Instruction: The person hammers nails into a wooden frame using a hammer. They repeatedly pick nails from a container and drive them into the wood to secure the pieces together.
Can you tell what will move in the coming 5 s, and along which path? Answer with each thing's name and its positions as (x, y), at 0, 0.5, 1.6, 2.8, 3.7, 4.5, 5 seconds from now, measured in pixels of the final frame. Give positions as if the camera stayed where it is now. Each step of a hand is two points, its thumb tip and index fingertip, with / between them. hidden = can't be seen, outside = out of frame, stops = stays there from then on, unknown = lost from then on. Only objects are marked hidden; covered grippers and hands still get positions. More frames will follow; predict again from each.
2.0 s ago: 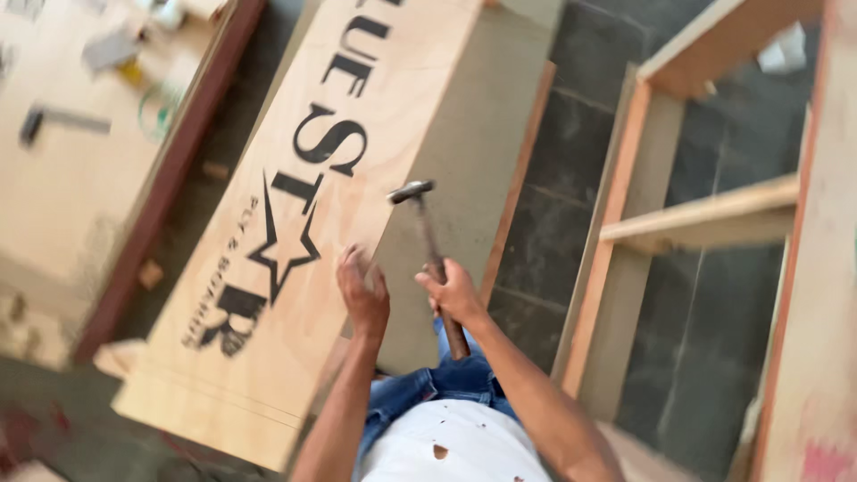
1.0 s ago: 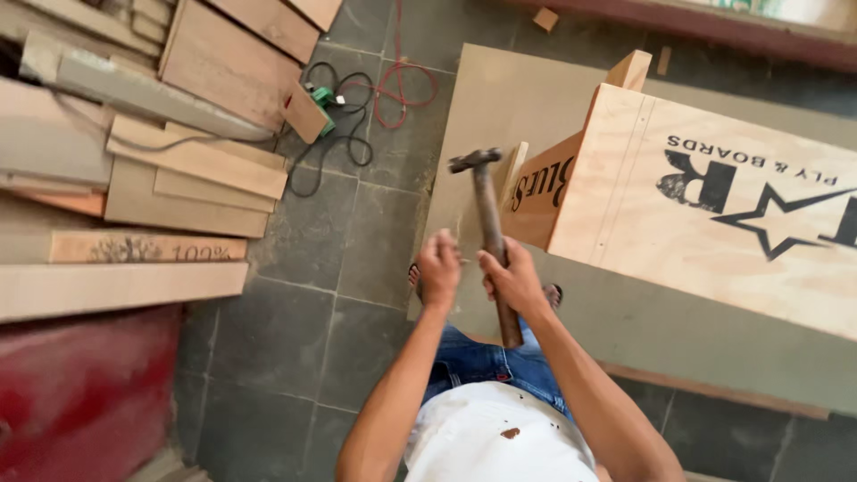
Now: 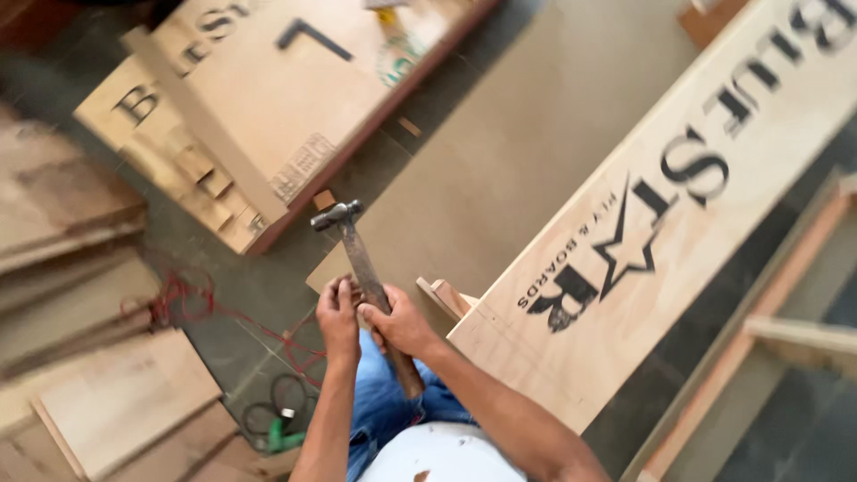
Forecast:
ball-peen hammer with wooden handle: (366, 281) (418, 236) (476, 329) (724, 350) outside outside (815, 115)
left hand: (344, 286)/(350, 279) (402, 198)/(406, 204) (476, 272)/(471, 286) (687, 294)/(687, 316) outside (845, 57)/(845, 70) (789, 91)/(792, 98)
right hand: (360, 308)/(361, 305) (399, 247)/(404, 249) (457, 332)/(456, 334) (711, 349)/(707, 362) outside outside/(845, 106) (824, 100)/(832, 84)

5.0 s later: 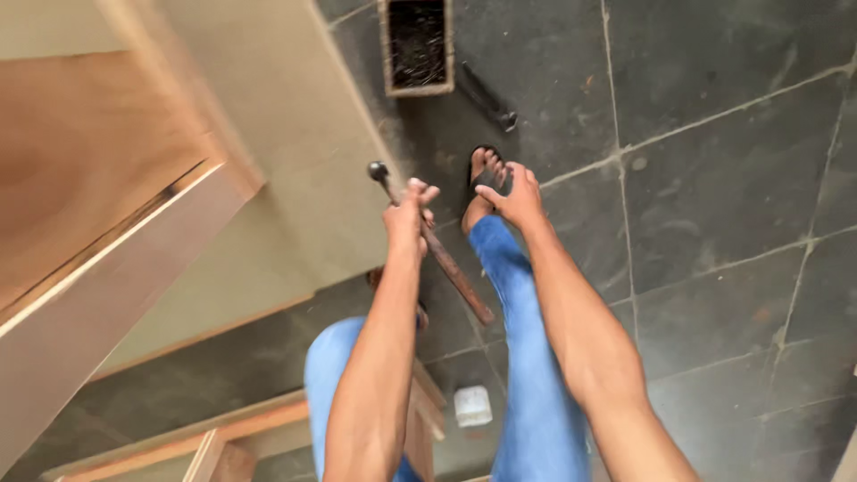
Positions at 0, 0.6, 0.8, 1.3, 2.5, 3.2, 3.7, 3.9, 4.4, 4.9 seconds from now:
ball-peen hammer with wooden handle: (426, 238) (436, 238) (411, 267) (413, 295) outside outside hidden hidden hidden hidden
rectangular box of nails: (416, 43) (411, 162) (401, 192) (440, 153) outside outside outside hidden hidden hidden
black metal pincers: (487, 98) (483, 200) (510, 221) (540, 199) hidden hidden hidden hidden hidden hidden
left hand: (419, 181)/(426, 188) (406, 199)/(415, 215) (396, 227)/(404, 243) (403, 237)/(405, 254) unknown
right hand: (480, 191)/(512, 162) (489, 225)/(497, 199) (503, 222)/(509, 220) (484, 181)/(525, 134) unknown

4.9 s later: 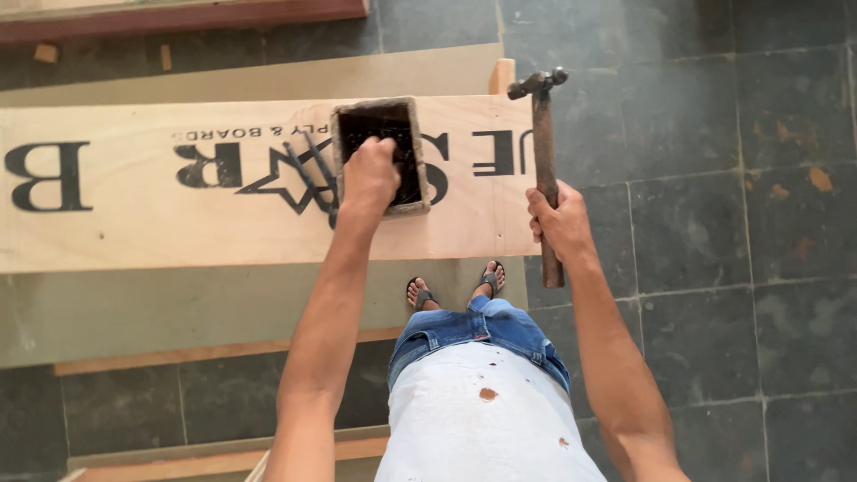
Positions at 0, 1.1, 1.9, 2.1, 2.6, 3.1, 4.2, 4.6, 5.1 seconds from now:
ball-peen hammer with wooden handle: (546, 171) (543, 186) (527, 166) (515, 170) (520, 175) (523, 165) (581, 152) (547, 145) (608, 170)
thin steel nail: (390, 145) (458, 130) (467, 130) (466, 129) (469, 133) (475, 132) stops
left hand: (395, 163)/(392, 155) (457, 140)/(454, 134) (467, 144)/(463, 136) (468, 142)/(465, 135) (472, 146)/(469, 139) (471, 147)/(468, 141) (464, 161)/(461, 145) (463, 195)/(461, 167) (462, 196)/(460, 168)
right hand: (528, 190)/(534, 201) (531, 204)/(537, 214) (537, 203)/(545, 192) (527, 199)/(537, 190) (529, 202)/(543, 200) (531, 203)/(544, 198) (563, 199)/(578, 187) (553, 196)/(566, 185) (561, 194)/(572, 193)

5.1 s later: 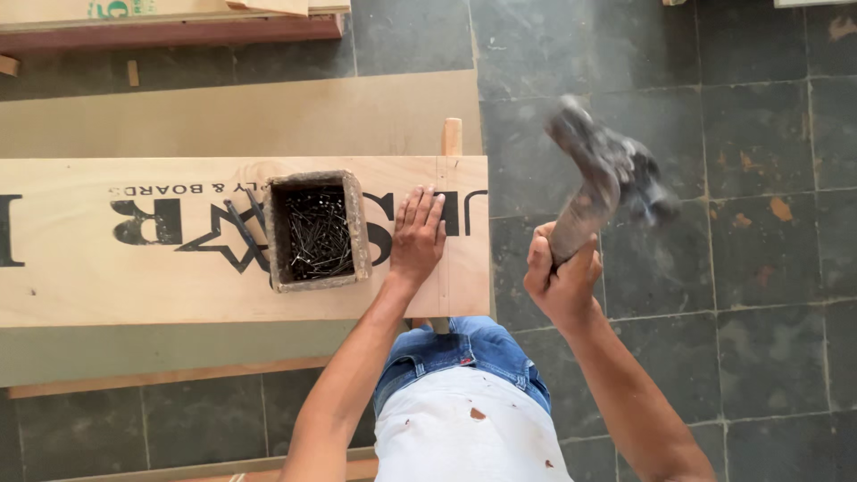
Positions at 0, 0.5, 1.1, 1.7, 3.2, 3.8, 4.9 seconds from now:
ball-peen hammer with wooden handle: (583, 214) (529, 210) (519, 190) (590, 251) (536, 193) (520, 218) (530, 201)
left hand: (442, 226)/(439, 198) (443, 228)/(441, 200) (444, 225)/(442, 197) (442, 228)/(440, 199) (441, 229)/(438, 199) (440, 229)/(438, 200) (470, 194)/(460, 169)
right hand: (536, 236)/(547, 235) (520, 235)/(527, 240) (527, 240)/(540, 229) (531, 244)/(538, 245) (531, 247)/(539, 239) (515, 245)/(522, 237) (523, 256)/(535, 247)

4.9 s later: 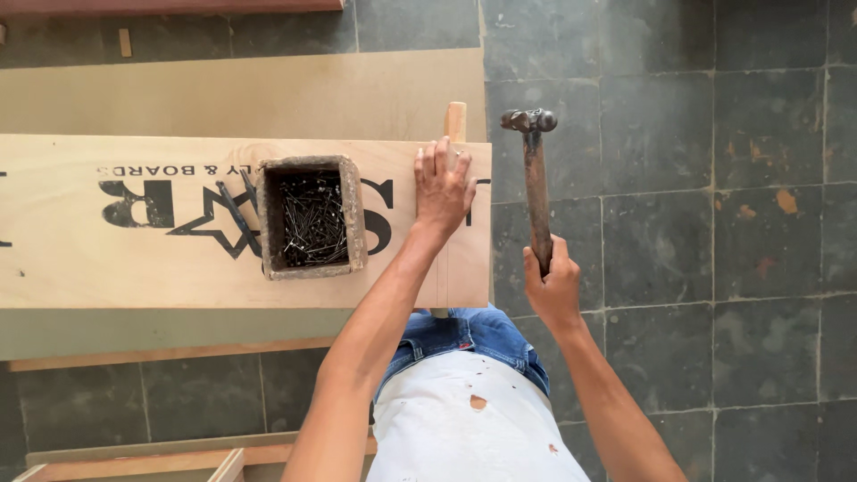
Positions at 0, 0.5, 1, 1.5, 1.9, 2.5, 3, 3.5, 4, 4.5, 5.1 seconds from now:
ball-peen hammer with wooden handle: (537, 191) (516, 200) (486, 192) (501, 181) (493, 197) (520, 185) (496, 192) (491, 183) (511, 196) (532, 220) (526, 206)
thin steel nail: hidden hidden hidden hidden hidden hidden hidden hidden hidden (348, 184) (364, 252)
left hand: (474, 181)/(465, 154) (452, 206)/(434, 168) (445, 222)/(435, 188) (446, 224)/(434, 189) (445, 223)/(435, 186) (443, 221)/(433, 183) (443, 222)/(433, 185) (441, 223)/(430, 186) (353, 182)/(345, 165) (349, 193)/(349, 197) (369, 253)/(373, 246)
right hand: (526, 249)/(539, 239) (515, 234)/(526, 224) (500, 229)/(509, 222) (502, 217)/(512, 210) (510, 229)/(522, 222) (517, 235)/(528, 224) (503, 237)/(515, 228) (503, 224)/(515, 219) (504, 221)/(505, 228) (518, 238)/(521, 252) (505, 221)/(507, 219)

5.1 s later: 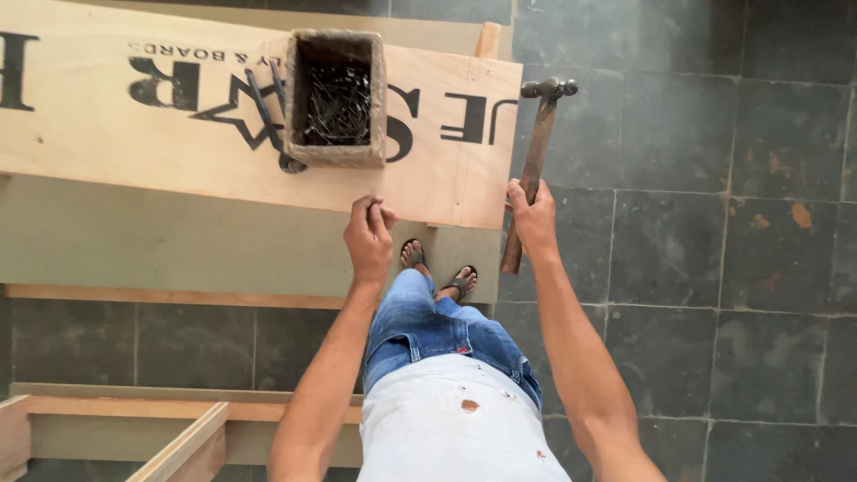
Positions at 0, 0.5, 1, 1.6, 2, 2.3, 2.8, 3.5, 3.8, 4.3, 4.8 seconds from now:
ball-peen hammer with wooden handle: (533, 167) (530, 162) (546, 99) (546, 130) (560, 193) (563, 205) (544, 194) (558, 199) (542, 191) (564, 201) (585, 219)
thin steel nail: (376, 202) (400, 202) (424, 144) (474, 149) (479, 153) (479, 153) (481, 157) (483, 155) (480, 154) (484, 157) (479, 161)
left hand: (381, 203)/(385, 198) (407, 211)/(413, 212) (427, 153)/(432, 154) (476, 154)/(475, 147) (477, 158)/(477, 152) (479, 161)/(478, 154) (478, 162)/(479, 155) (482, 161)/(482, 155) (482, 162)/(483, 156) (482, 163)/(481, 158) (441, 188)/(445, 166)
right hand: (512, 181)/(514, 182) (510, 185)/(516, 183) (525, 124)/(532, 118) (528, 154)/(540, 152) (544, 218)/(551, 218) (547, 228)/(553, 231) (548, 229)/(557, 217) (558, 241)/(569, 226) (557, 240)/(570, 229) (561, 249)/(574, 236) (552, 244)/(568, 236)

